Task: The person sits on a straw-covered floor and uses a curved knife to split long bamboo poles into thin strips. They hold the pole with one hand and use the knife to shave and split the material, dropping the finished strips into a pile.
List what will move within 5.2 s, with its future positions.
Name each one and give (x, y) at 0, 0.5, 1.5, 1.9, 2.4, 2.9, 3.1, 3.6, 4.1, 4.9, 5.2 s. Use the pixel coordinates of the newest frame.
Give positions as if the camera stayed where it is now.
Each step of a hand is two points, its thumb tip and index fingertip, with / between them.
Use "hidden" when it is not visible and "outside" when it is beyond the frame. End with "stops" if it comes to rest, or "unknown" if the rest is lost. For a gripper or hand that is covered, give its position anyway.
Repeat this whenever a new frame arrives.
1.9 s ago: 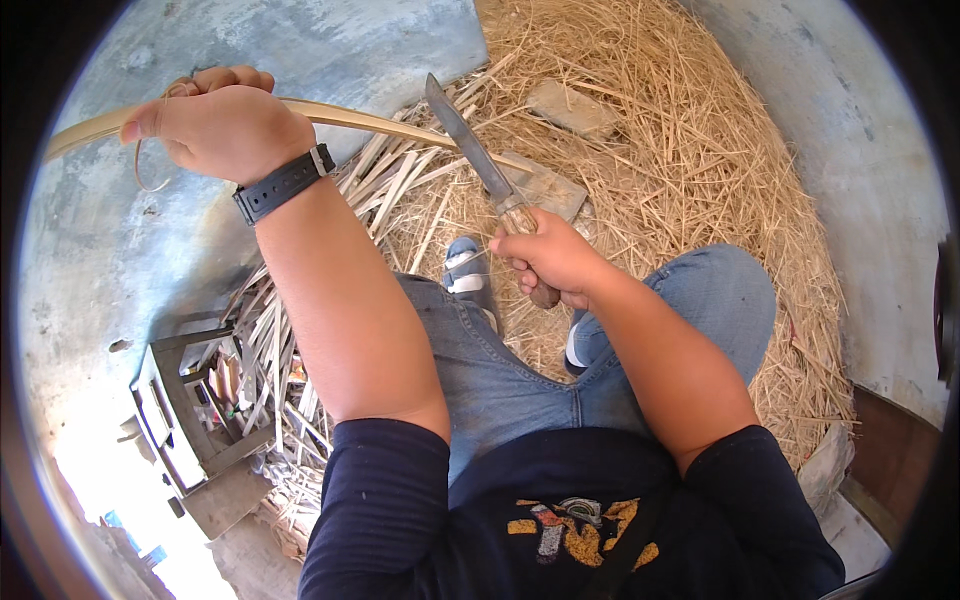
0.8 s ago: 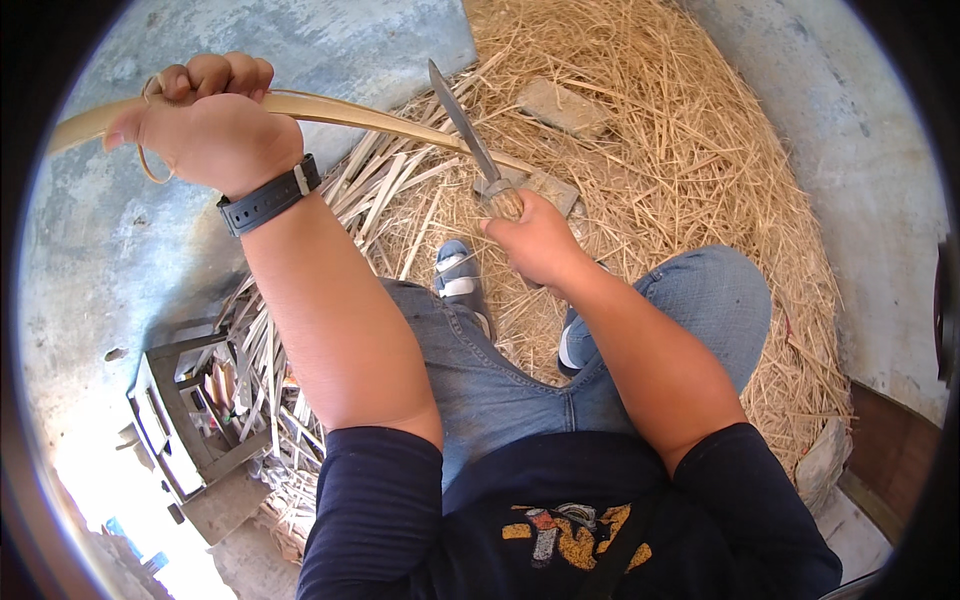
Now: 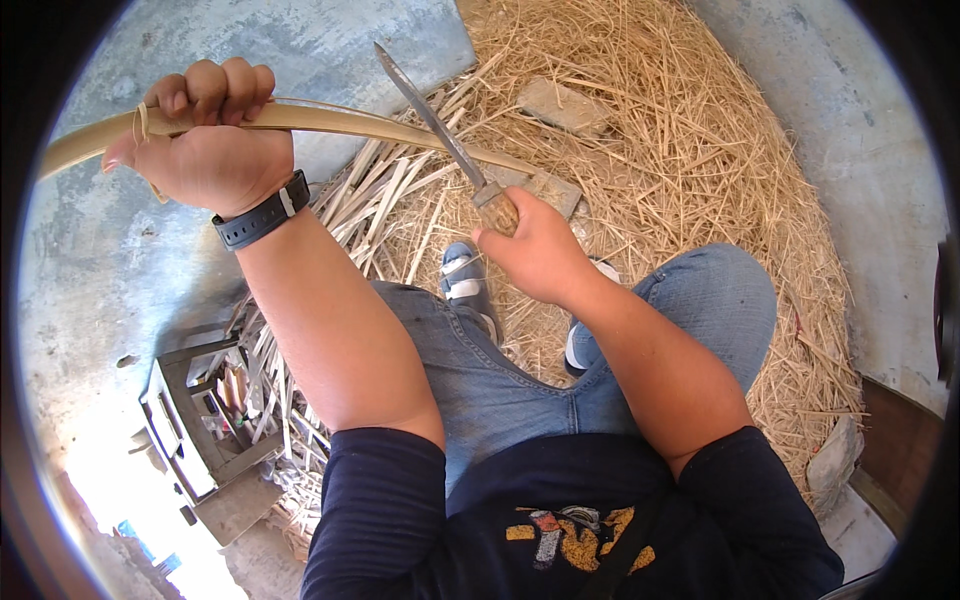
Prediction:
long bamboo strip: (330, 118) (326, 100) (261, 91) (260, 94) (253, 99) (259, 91) (263, 88) (275, 87) (284, 90) (292, 98) (297, 96)
knife with wooden handle: (461, 156) (502, 97) (495, 103) (494, 120) (498, 141) (502, 132) (501, 135) (504, 145) (510, 152) (501, 150) (502, 151)
left hand: (93, 189)/(184, 101) (89, 170)/(196, 71) (107, 146)/(217, 48) (105, 147)/(215, 51) (99, 154)/(215, 54) (112, 129)/(213, 45) (107, 133)/(222, 39) (113, 123)/(222, 38) (106, 127)/(218, 48) (104, 152)/(205, 69) (110, 133)/(205, 62)
right hand: (478, 236)/(493, 208) (505, 189)/(519, 165) (599, 213)/(589, 175) (613, 223)/(603, 177) (625, 230)/(619, 194) (620, 223)/(618, 190) (606, 219)/(609, 188) (582, 224)/(599, 204) (578, 224)/(596, 201) (566, 213)/(594, 202) (566, 207)/(594, 192)

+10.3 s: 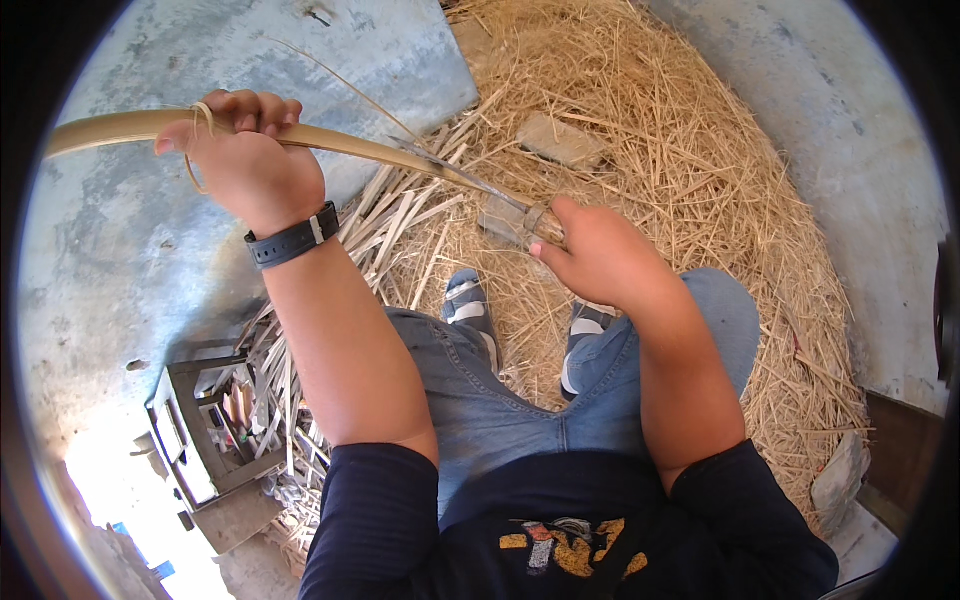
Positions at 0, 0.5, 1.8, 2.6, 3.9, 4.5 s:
long bamboo strip: (324, 139) (357, 124) (328, 136) (338, 134) (334, 142) (333, 141)
knife with wooden handle: (489, 189) (512, 188) (474, 178) (471, 175) (455, 173) (480, 184)
left hand: (140, 157)/(235, 102) (150, 116)/(254, 72) (141, 142)/(234, 105) (133, 148)/(249, 95) (142, 150)/(234, 105) (135, 158)/(230, 109)
right hand: (544, 248)/(564, 228) (561, 249)/(579, 230) (520, 238)/(540, 225) (517, 234)/(540, 216) (497, 241)/(514, 222) (513, 235)/(530, 221)

